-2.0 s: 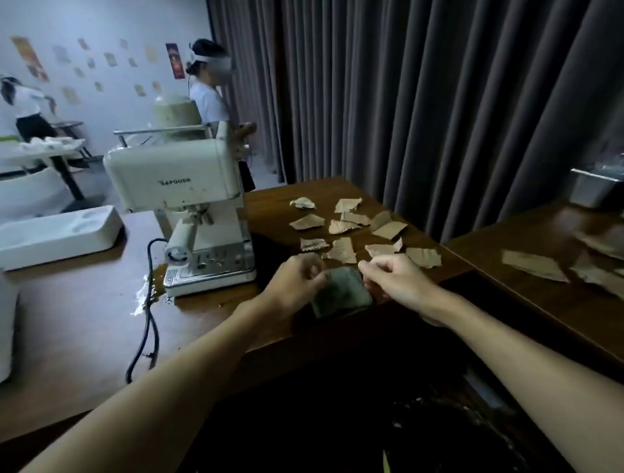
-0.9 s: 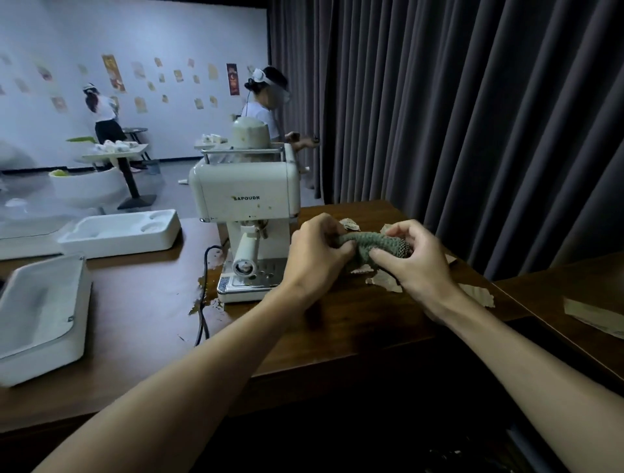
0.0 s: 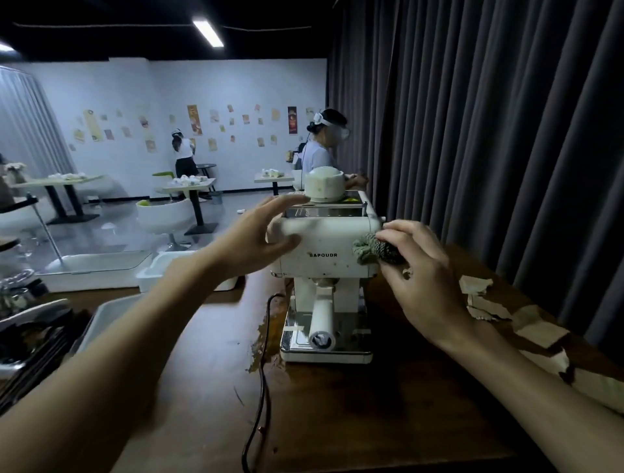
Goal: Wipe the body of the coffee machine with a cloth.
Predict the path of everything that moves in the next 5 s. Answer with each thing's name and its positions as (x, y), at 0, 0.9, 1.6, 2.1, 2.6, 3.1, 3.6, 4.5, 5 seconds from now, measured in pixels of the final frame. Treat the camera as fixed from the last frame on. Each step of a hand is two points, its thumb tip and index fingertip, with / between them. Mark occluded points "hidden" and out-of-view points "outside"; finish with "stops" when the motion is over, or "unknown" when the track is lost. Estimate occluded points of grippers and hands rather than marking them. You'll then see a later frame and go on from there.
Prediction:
green cloth: (375, 250) (389, 237) (374, 238) (352, 246) (363, 258) (355, 270) (389, 262) (360, 236) (383, 236)
left hand: (299, 240)/(307, 196) (322, 260)/(331, 200) (319, 246)/(332, 201) (318, 237)/(328, 203) (319, 240)/(327, 203) (316, 240)/(325, 204) (316, 241)/(324, 202) (308, 230)/(324, 200) (318, 242)/(325, 202)
right hand: (384, 261)/(381, 233) (380, 255)/(399, 219) (373, 240)/(379, 222) (353, 247)/(358, 238) (362, 263)/(373, 256) (357, 277)/(366, 268) (391, 268)/(392, 248) (352, 243)/(362, 215) (382, 240)/(386, 210)

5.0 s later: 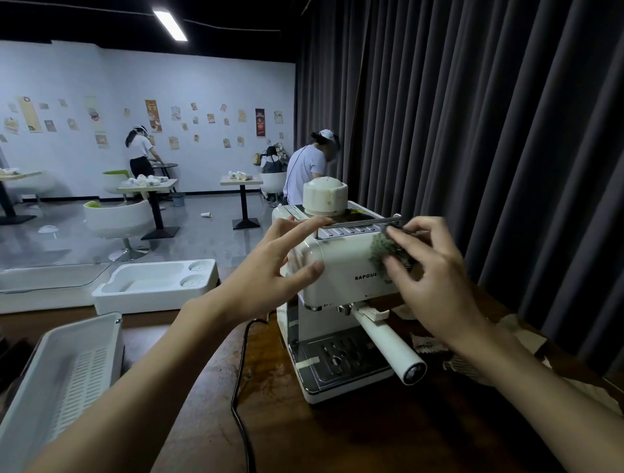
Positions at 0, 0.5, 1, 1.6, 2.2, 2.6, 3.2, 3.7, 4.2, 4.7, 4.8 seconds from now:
green cloth: (392, 254) (335, 282) (403, 278) (353, 269) (351, 260) (415, 256) (403, 276) (415, 280) (401, 279) (369, 275) (365, 265)
white espresso machine: (339, 294) (339, 294) (339, 294) (339, 294) (339, 294) (341, 295) (330, 298) (342, 303) (351, 308) (360, 304) (359, 304)
left hand: (328, 263)/(331, 217) (315, 244)/(330, 215) (327, 258)/(330, 219) (314, 239)/(329, 214) (322, 238)/(329, 215) (348, 239)/(343, 214) (372, 227)/(360, 219) (335, 217)/(351, 232) (372, 255)/(356, 232) (326, 256)/(317, 231) (325, 260)/(322, 226)
right hand: (390, 257)/(394, 225) (331, 289)/(335, 269) (400, 282)/(408, 272) (360, 275)/(353, 255) (362, 268)/(347, 242) (404, 258)/(405, 235) (394, 280)/(393, 254) (410, 285)/(407, 260) (402, 288)/(401, 264) (376, 287)/(376, 261) (371, 277)/(372, 252)

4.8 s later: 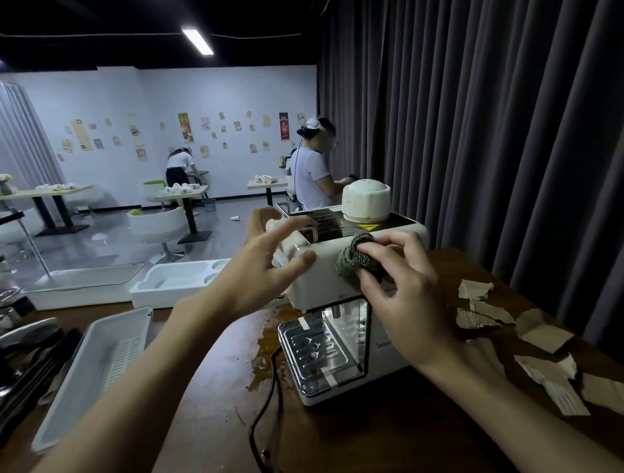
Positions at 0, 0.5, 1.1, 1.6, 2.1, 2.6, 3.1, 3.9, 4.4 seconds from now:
green cloth: (358, 257) (329, 263) (319, 257) (317, 251) (340, 250) (415, 251) (420, 272) (298, 285) (318, 285)
white espresso machine: (353, 295) (349, 290) (345, 286) stops
left hand: (316, 253)/(317, 222) (305, 244)/(303, 221) (289, 237)/(301, 218) (287, 239)/(300, 222) (288, 239)/(300, 224) (289, 237)/(300, 223) (290, 236)/(302, 223) (291, 240)/(302, 219) (301, 248)/(302, 220)
right hand: (364, 269)/(364, 245) (330, 283)/(331, 253) (319, 268)/(319, 244) (321, 264)/(316, 236) (343, 264)/(334, 241) (416, 253)/(417, 231) (410, 283)/(427, 257) (295, 299)/(297, 268) (314, 298)/(320, 271)

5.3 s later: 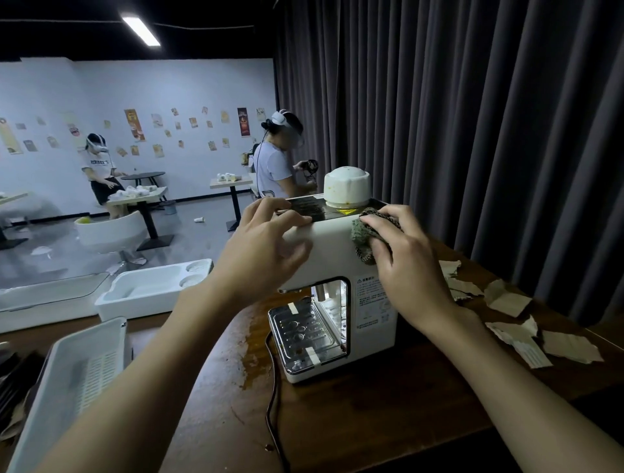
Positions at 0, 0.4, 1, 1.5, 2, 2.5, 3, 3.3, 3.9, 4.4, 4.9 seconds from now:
green cloth: (371, 234) (386, 224) (354, 256) (385, 248) (409, 251) (375, 291) (385, 290) (367, 297) (378, 314) (387, 326) (392, 329)
left hand: (310, 241)/(309, 220) (300, 240)/(312, 218) (301, 244)/(319, 215) (340, 265)/(333, 222) (346, 274)/(333, 213) (345, 274)/(335, 214) (337, 272)/(322, 217) (332, 271)/(308, 222) (325, 275)/(309, 225) stops
right hand: (377, 239)/(367, 214) (388, 227)/(388, 201) (364, 275)/(349, 251) (392, 260)/(385, 232) (400, 262)/(406, 234) (369, 300)/(376, 276) (376, 294)/(386, 278) (358, 307)/(366, 290) (371, 313)/(382, 299) (383, 317)/(395, 315) (386, 329)/(395, 321)

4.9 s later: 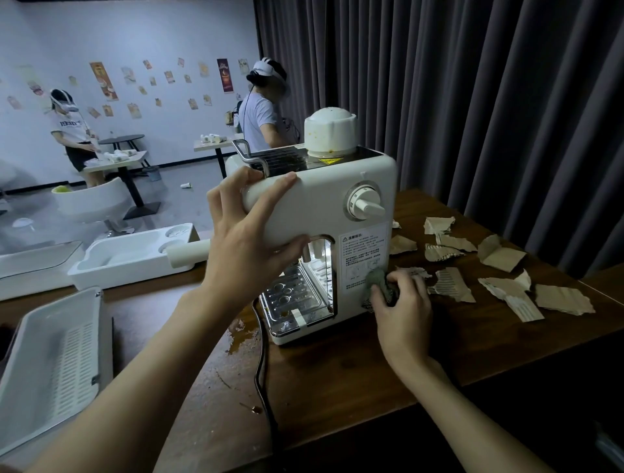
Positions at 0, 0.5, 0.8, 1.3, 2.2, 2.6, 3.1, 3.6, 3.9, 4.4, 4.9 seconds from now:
green cloth: (380, 289) (356, 312) (378, 308) (303, 343) (335, 329) (371, 310) (363, 314) (342, 326) (346, 324) (341, 323) (345, 312)
left hand: (303, 235)/(288, 177) (295, 242)/(285, 177) (293, 245)/(287, 177) (295, 244)/(286, 178) (293, 245)/(284, 181) (292, 247)/(284, 181) (283, 265)/(283, 239) (324, 327)/(328, 301) (325, 339)/(328, 305) (324, 311)/(328, 307) (305, 304)/(315, 287)
right hand: (374, 288)/(384, 281) (353, 310)/(364, 301) (375, 305)/(385, 297) (299, 333)/(310, 323) (335, 327)/(339, 321) (367, 308)/(375, 298) (351, 318)/(363, 297) (350, 322)/(351, 292) (363, 314)/(356, 298) (347, 338)/(352, 318) (337, 325)/(344, 298)

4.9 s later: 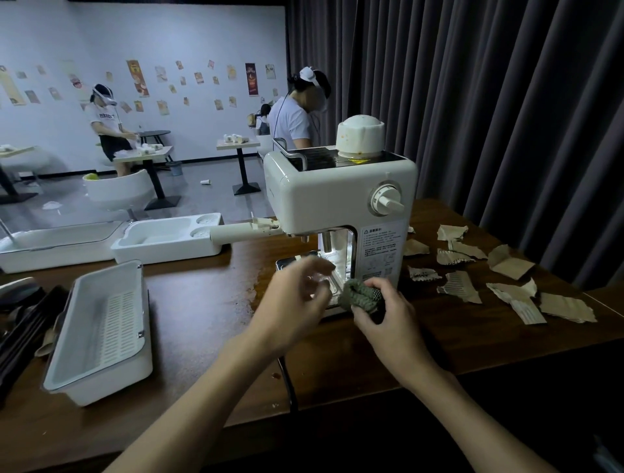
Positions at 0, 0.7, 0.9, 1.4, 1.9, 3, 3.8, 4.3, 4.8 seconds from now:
green cloth: (361, 296) (314, 323) (326, 319) (387, 301) (380, 305) (369, 288) (396, 254) (385, 248) (381, 239)
left hand: (327, 284)/(337, 269) (313, 228)/(316, 172) stops
right hand: (352, 307)/(360, 284) (313, 328)/(318, 309) (326, 322)/(332, 300) (383, 305)/(396, 290) (377, 299)/(388, 294) (364, 288)/(376, 271) (389, 251)/(404, 241) (373, 252)/(391, 235) (372, 244)/(384, 222)

